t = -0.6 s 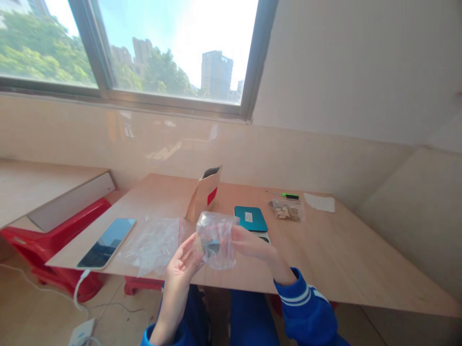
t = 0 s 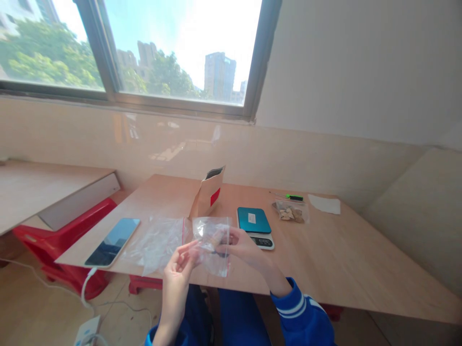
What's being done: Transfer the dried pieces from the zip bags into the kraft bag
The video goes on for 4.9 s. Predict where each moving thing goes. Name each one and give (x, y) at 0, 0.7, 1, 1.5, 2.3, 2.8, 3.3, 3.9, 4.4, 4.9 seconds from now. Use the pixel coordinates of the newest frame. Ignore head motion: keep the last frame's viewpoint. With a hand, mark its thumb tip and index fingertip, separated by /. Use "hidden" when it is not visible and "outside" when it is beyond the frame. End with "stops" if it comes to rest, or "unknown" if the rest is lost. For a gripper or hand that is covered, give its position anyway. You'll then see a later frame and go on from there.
clear zip bag with red seal: (212, 245) (164, 242) (167, 244) stops
clear zip bag with red seal: (291, 210) (291, 210) (291, 210) (291, 210) (298, 211) (269, 273) (242, 258) (240, 258) (278, 268) (274, 273)
handful of dried pieces: (219, 242) (215, 171) (218, 168) hidden hidden hidden hidden hidden hidden hidden
left hand: (197, 250)/(195, 244) (142, 243)/(137, 226) (177, 239)/(179, 228) (180, 240)/(179, 234) (184, 226)/(188, 221) (247, 257)/(242, 258) (226, 248)/(226, 241) (238, 257)/(238, 267) (243, 264)/(240, 282) (238, 260)/(251, 252)
right hand: (216, 251)/(215, 240) (213, 171)/(208, 174) (214, 169)/(210, 164) (220, 169)/(215, 172) (292, 210)/(289, 210) (274, 244)/(271, 240) (237, 252)/(233, 247) (238, 261)/(239, 263) (286, 248)/(285, 252) (281, 252)/(279, 254)

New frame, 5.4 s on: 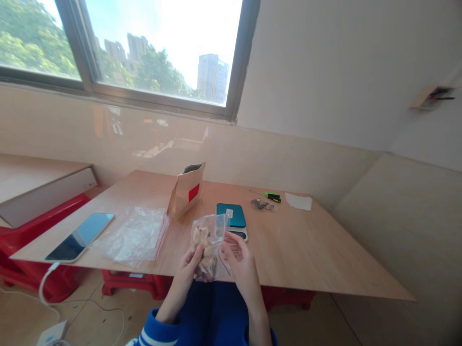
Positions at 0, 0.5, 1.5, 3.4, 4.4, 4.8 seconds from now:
clear zip bag with red seal: (210, 248) (209, 250) (197, 250) (163, 237) (163, 228) (178, 230)
handful of dried pieces: hidden hidden (201, 249) (194, 167) hidden hidden
handful of dried pieces: hidden hidden hidden (164, 251) (171, 243) (188, 247)
right hand: (223, 242)/(223, 235) (214, 244)/(217, 240) (198, 256)/(200, 239) (196, 170)/(194, 164) (194, 207)/(185, 208) (202, 235)/(197, 228)

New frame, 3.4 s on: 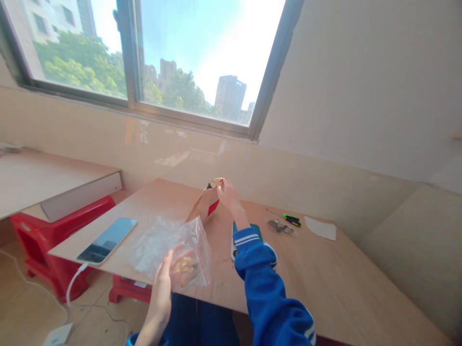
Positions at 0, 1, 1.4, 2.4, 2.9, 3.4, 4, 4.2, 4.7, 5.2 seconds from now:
clear zip bag with red seal: (189, 255) (196, 247) (208, 252) (209, 264) (213, 271) (187, 255) stops
handful of dried pieces: (185, 268) (193, 260) (210, 267) (209, 269) (214, 269) (229, 186) (215, 183) (218, 180) (214, 180) (214, 182)
left hand: (173, 252)/(182, 245) (187, 263)/(187, 239) (205, 268)/(204, 245) (205, 260)/(207, 258) (214, 269)/(220, 268) (175, 255)/(180, 246) (168, 258)/(172, 249) (165, 259)/(170, 250) (169, 258)/(172, 251) (170, 260)/(172, 251)
right hand: (219, 186)/(217, 179) (219, 226)/(209, 225) (226, 257)/(220, 247) (217, 282)/(215, 260) (219, 268)/(217, 260) (233, 189)/(234, 186) (221, 182)/(215, 181) (222, 178)/(216, 180) (222, 180)/(212, 181) (219, 182)/(210, 183)

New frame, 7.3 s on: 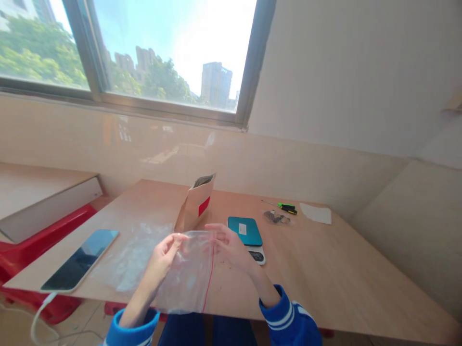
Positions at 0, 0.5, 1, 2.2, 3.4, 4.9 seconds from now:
clear zip bag with red seal: (186, 271) (146, 259) (154, 256) (145, 255) stops
clear zip bag with red seal: (277, 217) (275, 217) (286, 217) (218, 287) (224, 299) (213, 292)
right hand: (212, 235)/(208, 227) (269, 216)/(272, 211) (284, 218)/(287, 214) (231, 279)/(229, 278) (255, 272)/(256, 275) (222, 277)/(225, 266)

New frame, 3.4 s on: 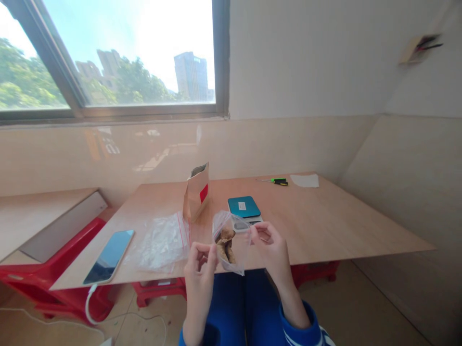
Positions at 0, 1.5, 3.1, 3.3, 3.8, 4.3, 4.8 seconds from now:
clear zip bag with red seal: (230, 241) (223, 245) (199, 238) (196, 237) (197, 237) (198, 236) (203, 229)
handful of dried pieces: hidden (226, 241) (207, 154) (201, 162) (197, 168) hidden hidden
handful of dried pieces: hidden hidden (198, 253) (196, 253) (196, 254) (197, 252) (208, 244)
left hand: (210, 248)/(211, 256) (218, 246)/(220, 238) (193, 248)/(193, 241) (189, 247)/(190, 236) (190, 247)/(190, 236) (191, 249)/(193, 238) (199, 242)/(203, 232)
right hand: (252, 226)/(255, 229) (230, 238)/(231, 232) (208, 154)/(211, 148) (204, 161)/(204, 158) (200, 165)/(199, 166) (207, 169)/(200, 167) (212, 237)/(203, 229)

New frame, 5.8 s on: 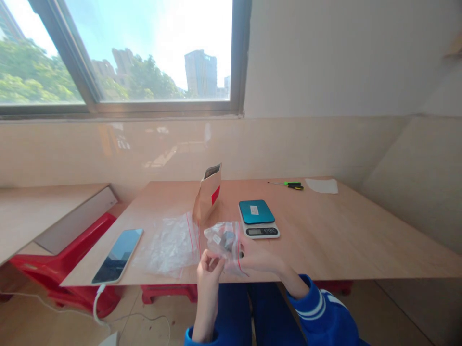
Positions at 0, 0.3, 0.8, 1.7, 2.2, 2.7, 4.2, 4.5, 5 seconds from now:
clear zip bag with red seal: (224, 248) (213, 240) (197, 244) (198, 246) (196, 246) (208, 241) (177, 243) stops
handful of dried pieces: (230, 242) (236, 226) (215, 158) (212, 166) hidden hidden hidden hidden hidden
left hand: (226, 256)/(218, 260) (204, 250)/(200, 246) (185, 254)/(182, 249) (188, 255)/(187, 251) (185, 255)/(182, 252) (200, 256)/(192, 242) unknown
right hand: (226, 265)/(218, 233) (233, 238)/(229, 213) (212, 167)/(212, 150) (216, 169)/(212, 158) (221, 170)/(213, 172) unknown

